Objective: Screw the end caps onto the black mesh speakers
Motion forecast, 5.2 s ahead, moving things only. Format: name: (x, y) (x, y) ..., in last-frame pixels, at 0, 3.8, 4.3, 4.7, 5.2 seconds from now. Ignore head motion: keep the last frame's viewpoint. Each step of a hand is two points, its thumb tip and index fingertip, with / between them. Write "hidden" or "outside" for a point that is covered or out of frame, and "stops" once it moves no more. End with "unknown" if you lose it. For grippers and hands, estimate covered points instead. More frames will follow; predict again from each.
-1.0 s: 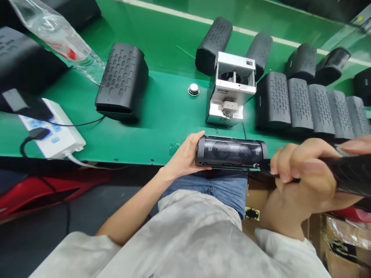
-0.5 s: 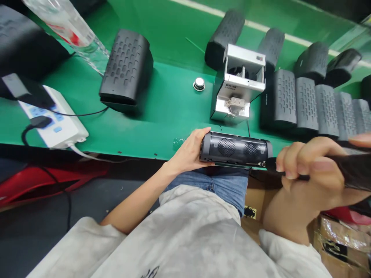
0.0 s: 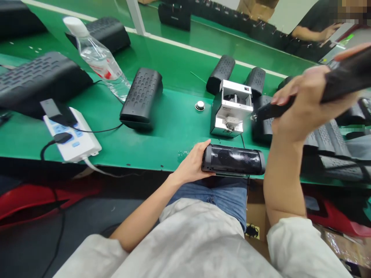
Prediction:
black electric screwdriver: (316, 89) (270, 167) (268, 166) (266, 164) (271, 167)
black mesh speaker: (233, 160) (206, 51) (233, 63) stops
black mesh speaker: (220, 74) (220, 74) (218, 97) (217, 115) (214, 145)
left hand: (213, 173)/(211, 139) (222, 64)/(216, 54) unknown
right hand: (315, 73)/(347, 63) (274, 161)/(267, 158) (273, 158)/(265, 156) (274, 158)/(266, 152) (278, 159)/(268, 153)

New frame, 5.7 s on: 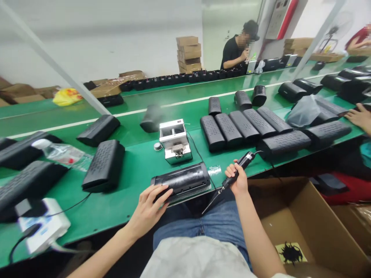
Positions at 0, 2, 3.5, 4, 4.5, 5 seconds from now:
black electric screwdriver: (238, 171) (263, 179) (169, 112) (163, 113) (139, 131) (110, 152)
black mesh speaker: (181, 183) (179, 179) (190, 183) (189, 183) (188, 183) (186, 186)
black mesh speaker: (214, 106) (247, 153) (247, 156) stops
left hand: (162, 201)/(171, 192) (237, 166)/(243, 145) (176, 204)/(157, 174) (176, 206)/(157, 174) (176, 207)/(154, 173) (178, 208)/(160, 174)
right hand: (237, 162)/(231, 159) (270, 168)/(263, 163) (159, 111)/(162, 101) (153, 112)/(158, 104) unknown

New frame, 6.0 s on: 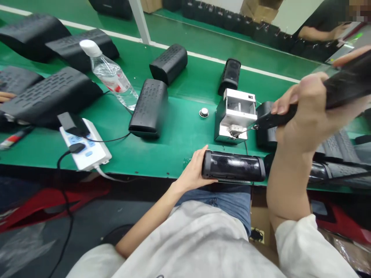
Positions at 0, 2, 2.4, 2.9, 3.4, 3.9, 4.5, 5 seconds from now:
black electric screwdriver: (322, 94) (255, 123) (319, 87) (309, 97) (322, 128) (305, 134) (343, 133) (324, 72)
left hand: (217, 181)/(208, 145) (220, 190)/(212, 150) (218, 181)/(210, 147) (218, 181)/(210, 146) (217, 180)/(210, 146) stops
right hand: (306, 78)/(332, 70) (232, 128)/(253, 112) (300, 79)/(329, 67) (287, 92)/(310, 77) (323, 110)/(353, 90) (285, 128)/(308, 124) (332, 114)/(370, 98) (279, 91)/(299, 80)

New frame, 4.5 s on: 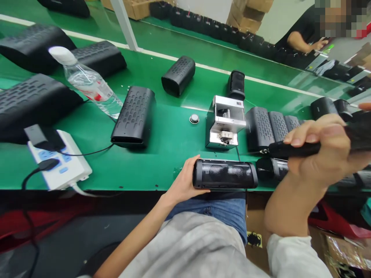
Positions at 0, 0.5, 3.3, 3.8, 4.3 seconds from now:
black electric screwdriver: (325, 143) (303, 84) (331, 145) (328, 133) (318, 132)
black mesh speaker: (225, 175) (223, 175) (224, 175) (213, 174) (216, 173)
left hand: (209, 190)/(201, 156) (208, 189)/(200, 156) (208, 189)/(200, 155) (204, 179)/(195, 154) (203, 179)/(198, 151)
right hand: (313, 124)/(345, 109) (263, 101)/(281, 90) (337, 121)/(357, 106) (292, 129)/(298, 129) (292, 128)/(294, 126)

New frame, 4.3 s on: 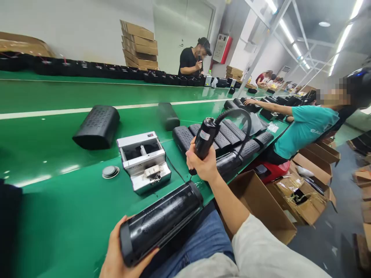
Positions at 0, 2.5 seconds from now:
black electric screwdriver: (203, 144) outside
black mesh speaker: (162, 222) (171, 226)
left hand: (149, 245)/(124, 217) (174, 243)/(138, 213)
right hand: (182, 153)/(190, 145) outside

